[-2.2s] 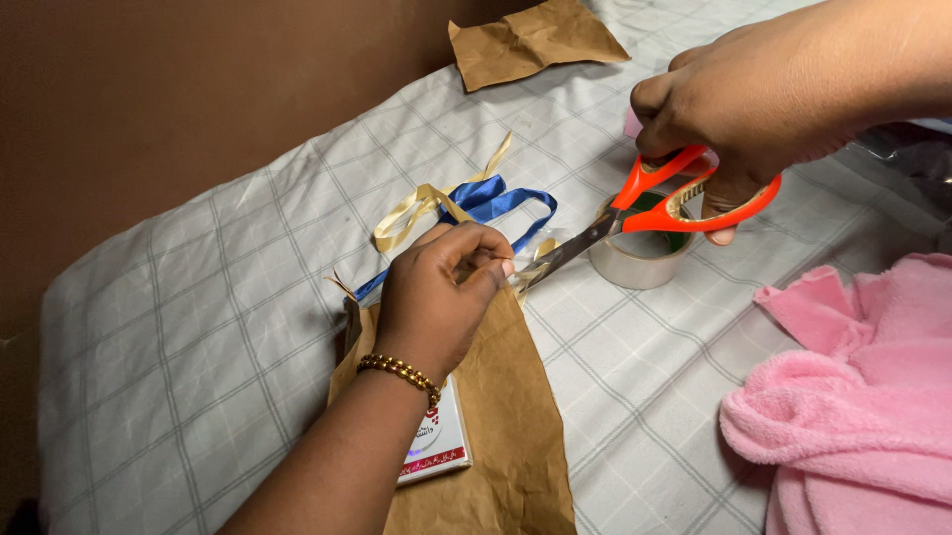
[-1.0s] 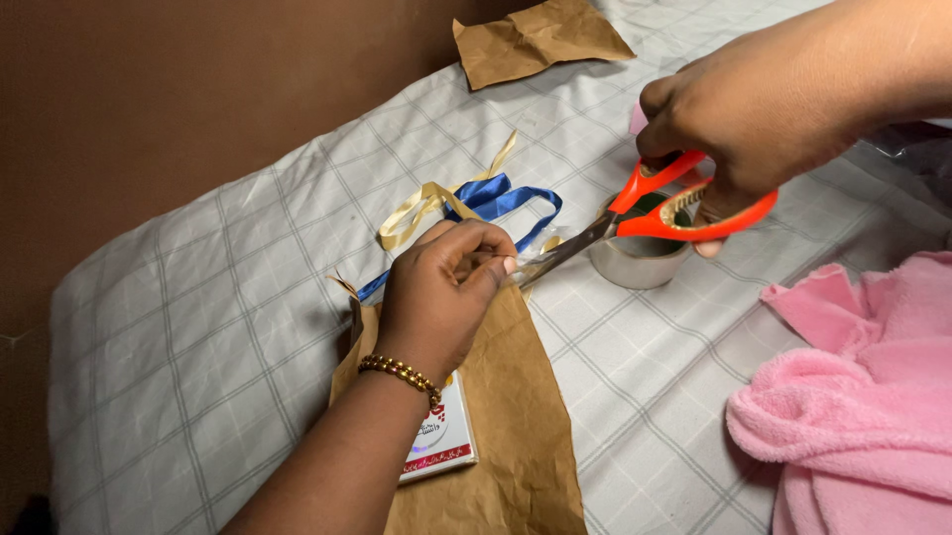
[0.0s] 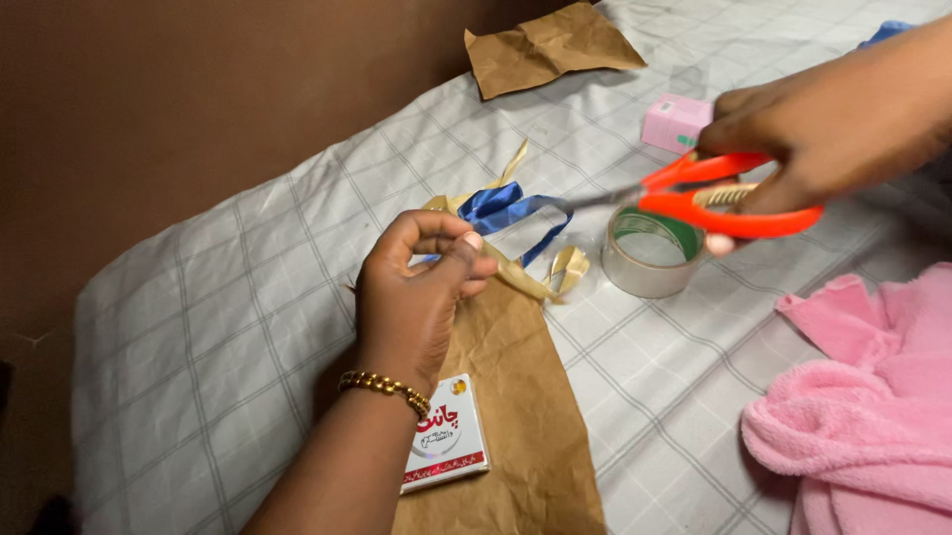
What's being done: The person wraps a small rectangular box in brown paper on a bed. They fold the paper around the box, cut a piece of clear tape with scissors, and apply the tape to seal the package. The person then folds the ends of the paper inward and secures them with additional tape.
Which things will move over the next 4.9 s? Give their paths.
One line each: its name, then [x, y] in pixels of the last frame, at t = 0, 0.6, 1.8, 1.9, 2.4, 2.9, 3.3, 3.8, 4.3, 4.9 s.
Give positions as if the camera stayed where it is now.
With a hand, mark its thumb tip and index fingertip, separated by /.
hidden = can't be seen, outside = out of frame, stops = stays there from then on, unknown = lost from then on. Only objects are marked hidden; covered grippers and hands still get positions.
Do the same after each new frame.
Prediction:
orange-handled scissors: [662, 193] [749, 184] stops
piece of clear tape: [479, 263] [455, 297] [422, 330] [430, 334] [458, 286] [665, 331] [628, 346] [681, 357] [620, 390] [568, 399]
brown wrapping paper sheet: [513, 416] [513, 416] [513, 416] [513, 416] [513, 416] [513, 416] [513, 436] [524, 430] [511, 424] [501, 434]
left hand: [470, 239]/[471, 231] [456, 262]/[453, 258] [394, 301]/[394, 299] [401, 310]/[397, 305] [368, 329]/[365, 290] [358, 457]/[351, 427] [439, 460]/[409, 392] [470, 462]/[462, 388] [472, 473]/[505, 398] [471, 452]/[463, 358]
right hand: [728, 228]/[717, 180] [751, 235]/[790, 254] [423, 288]/[424, 290] [423, 288]/[420, 290] [482, 242]/[483, 248] [668, 299]/[667, 314] [638, 316]/[632, 329] [688, 326]/[680, 348] [627, 356]/[614, 375] [578, 370]/[558, 388]

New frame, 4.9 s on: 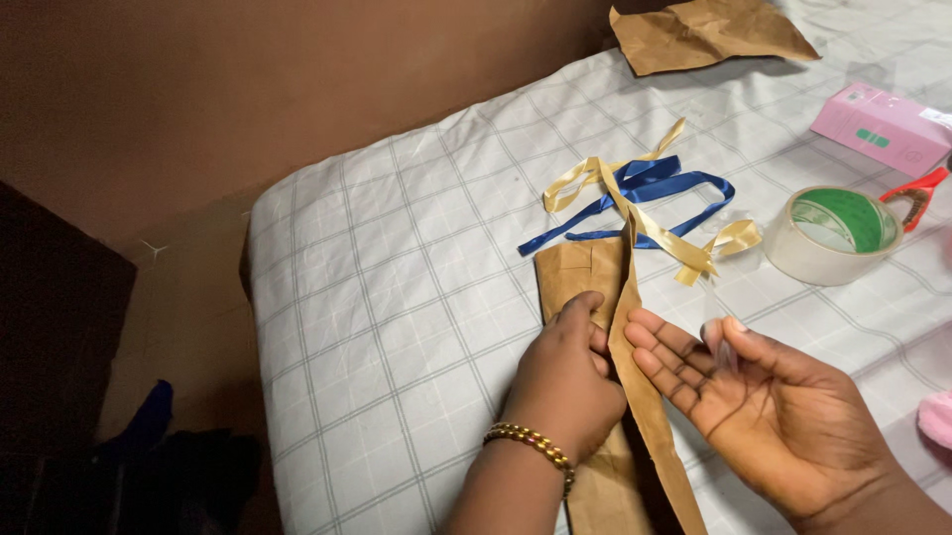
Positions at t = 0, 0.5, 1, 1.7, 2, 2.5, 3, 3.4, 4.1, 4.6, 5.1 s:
piece of clear tape: [723, 348] [676, 347] [617, 276] [686, 347] [634, 363] [606, 365] [604, 359] [600, 359] [596, 355] [593, 359] [588, 355]
brown wrapping paper sheet: [628, 379] [617, 390] [609, 368] [610, 411] [620, 410] [612, 412] [615, 408] stops
left hand: [602, 387]/[597, 305] [605, 367]/[576, 321] [607, 367]/[592, 328] [604, 387]/[602, 354] [614, 393]/[594, 352] [610, 405]/[592, 351] [610, 406]/[591, 348] [610, 409]/[594, 349] [587, 348]/[586, 343] [587, 347]/[577, 351] [577, 344]/[563, 346]
right hand: [737, 324]/[715, 335] [689, 322]/[665, 325] [640, 255]/[629, 267] [696, 320]/[685, 325] [634, 339]/[628, 355] [614, 344]/[614, 359] [620, 347]/[617, 350] [609, 348]/[614, 359] [607, 356]/[616, 362] [599, 356]/[614, 365] [586, 346]/[612, 361]

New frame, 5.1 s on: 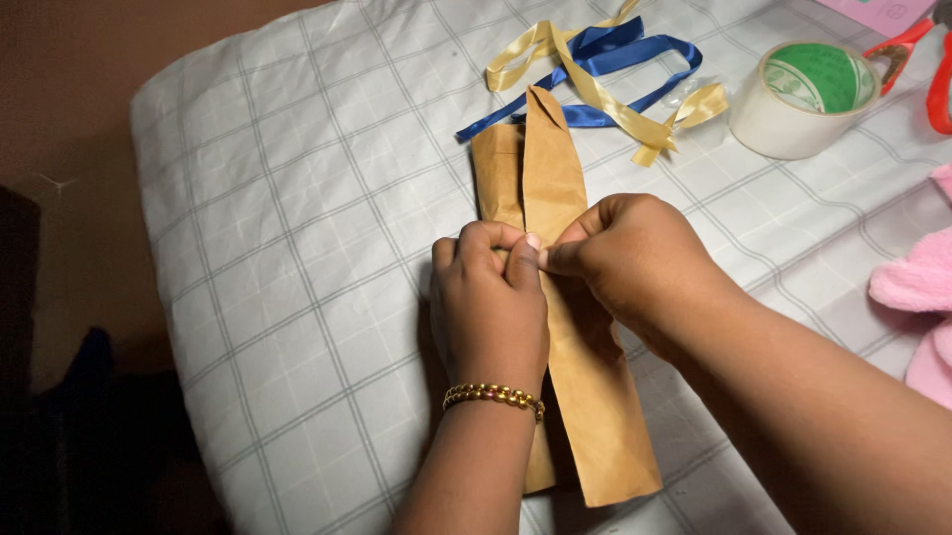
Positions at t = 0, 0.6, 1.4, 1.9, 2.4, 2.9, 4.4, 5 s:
piece of clear tape: [541, 256] [565, 244] [574, 251] [567, 249] [564, 251] [557, 249] [546, 260] [514, 250]
brown wrapping paper sheet: [565, 300] [566, 299] [561, 302] [553, 302] [553, 300] [556, 300] [556, 302] [538, 294]
left hand: [529, 245]/[514, 249] [532, 241]/[497, 231] [532, 244]/[481, 235] [530, 246]/[479, 238] [532, 244]/[483, 235] [532, 244]/[480, 234] [519, 256]/[502, 236] [510, 258]/[501, 245]
right hand: [538, 246]/[567, 261] [548, 252]/[593, 238] [609, 250]/[599, 247] [603, 265]/[613, 240] [576, 276]/[604, 217] [594, 253]/[600, 254] [580, 288]/[604, 247] [555, 322]/[520, 246]

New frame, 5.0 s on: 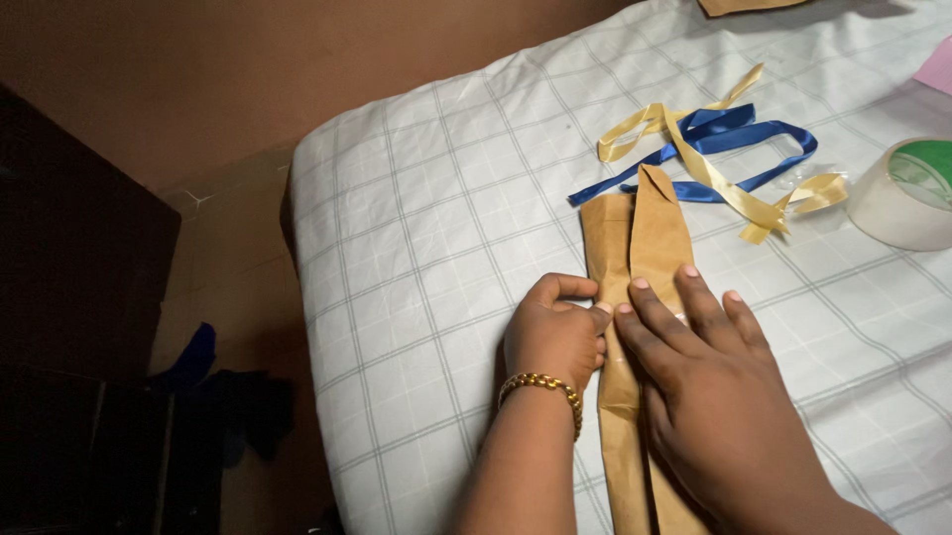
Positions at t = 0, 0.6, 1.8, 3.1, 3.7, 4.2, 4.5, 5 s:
piece of clear tape: [632, 309] [637, 322] [657, 333] [637, 274] stops
brown wrapping paper sheet: [632, 349] [641, 351] [650, 353] [631, 346] [650, 339] [639, 275] stops
left hand: [606, 311]/[597, 298] [611, 314]/[603, 305] [627, 308]/[603, 301] [610, 255]/[566, 255] [590, 389]/[615, 348] [601, 378]/[615, 292] [606, 381]/[620, 307] [591, 379]/[644, 310]
right hand: [650, 378]/[621, 303] [641, 390]/[639, 329] [676, 374]/[666, 326] [638, 308]/[638, 233] [732, 427]/[683, 340] [714, 348]/[675, 270] [732, 361]/[668, 299] [712, 351]/[675, 291]

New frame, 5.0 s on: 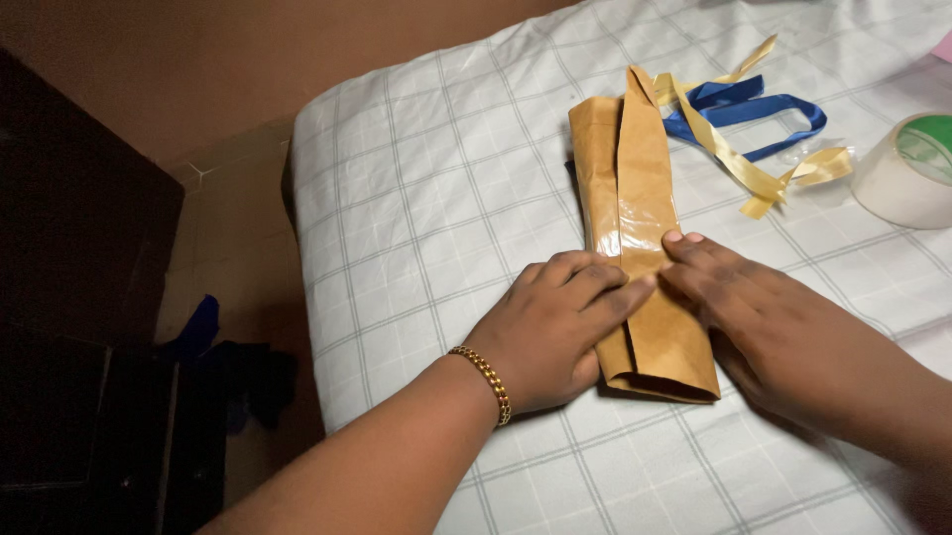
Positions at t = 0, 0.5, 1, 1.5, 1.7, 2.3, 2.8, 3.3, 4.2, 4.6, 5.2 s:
brown wrapping paper sheet: [637, 245] [636, 244] [646, 242] [644, 228] [645, 219] [646, 209] [650, 205] [641, 210] [650, 274] [655, 296] [658, 297]
left hand: [588, 352]/[645, 284] [582, 345]/[633, 302] [586, 366]/[641, 314] [643, 353]/[662, 314] [652, 345]/[656, 312] [671, 312]/[645, 304] [585, 304]/[619, 274] [613, 284]/[603, 267] [639, 297]/[609, 277] [655, 290]/[632, 247] [705, 278]/[668, 269]
right hand: [712, 328]/[677, 267] [706, 384]/[670, 295] [731, 382]/[677, 318] [718, 366]/[679, 298] [711, 337]/[686, 288] [686, 307]/[673, 281] [700, 284]/[677, 261] [671, 279]/[676, 266] [667, 297]/[684, 331] [670, 324]/[692, 349] [688, 317]/[701, 339]

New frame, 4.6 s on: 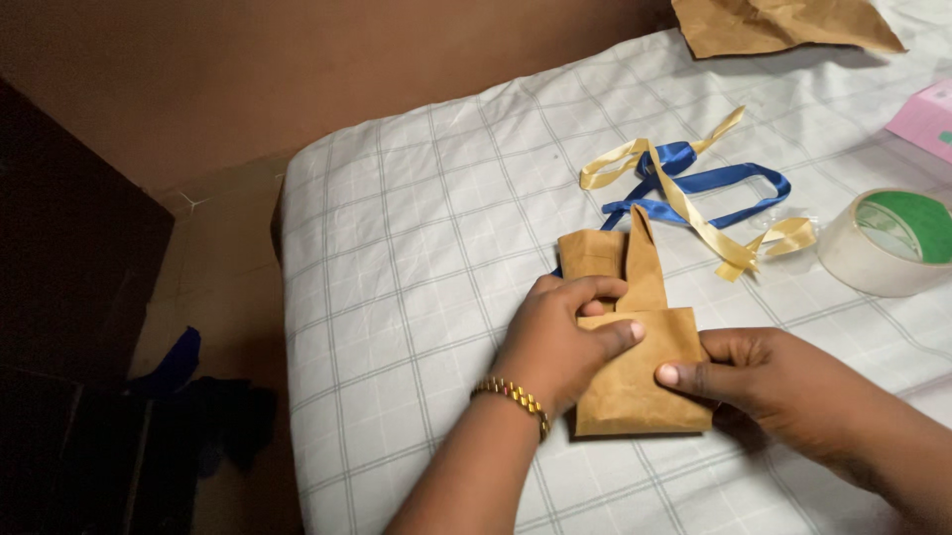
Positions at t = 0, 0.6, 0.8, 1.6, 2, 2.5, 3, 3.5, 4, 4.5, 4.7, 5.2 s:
brown wrapping paper sheet: [640, 342] [642, 344] [639, 341] [633, 330] [637, 336] [627, 333] [624, 328] [623, 329] [626, 335] [624, 336] [624, 336] [635, 308]
left hand: [639, 337]/[617, 293] [684, 329]/[651, 317] [671, 321]/[632, 331] [688, 307]/[658, 290] [682, 313]/[639, 273] [665, 301]/[652, 294] [664, 288]/[653, 273] [657, 286]/[643, 272] [666, 334]/[661, 308] [662, 328]/[643, 304] [665, 329]/[650, 304] [666, 349]/[624, 274]
right hand: [654, 370]/[676, 394] [672, 363]/[686, 383] [686, 378]/[696, 364] [687, 336]/[719, 336] [680, 372]/[703, 342] [628, 373]/[684, 327] [637, 366]/[672, 321] [649, 369]/[660, 329] [661, 368]/[674, 339] [667, 358]/[682, 348] [665, 345]/[668, 339] [678, 341]/[676, 334]

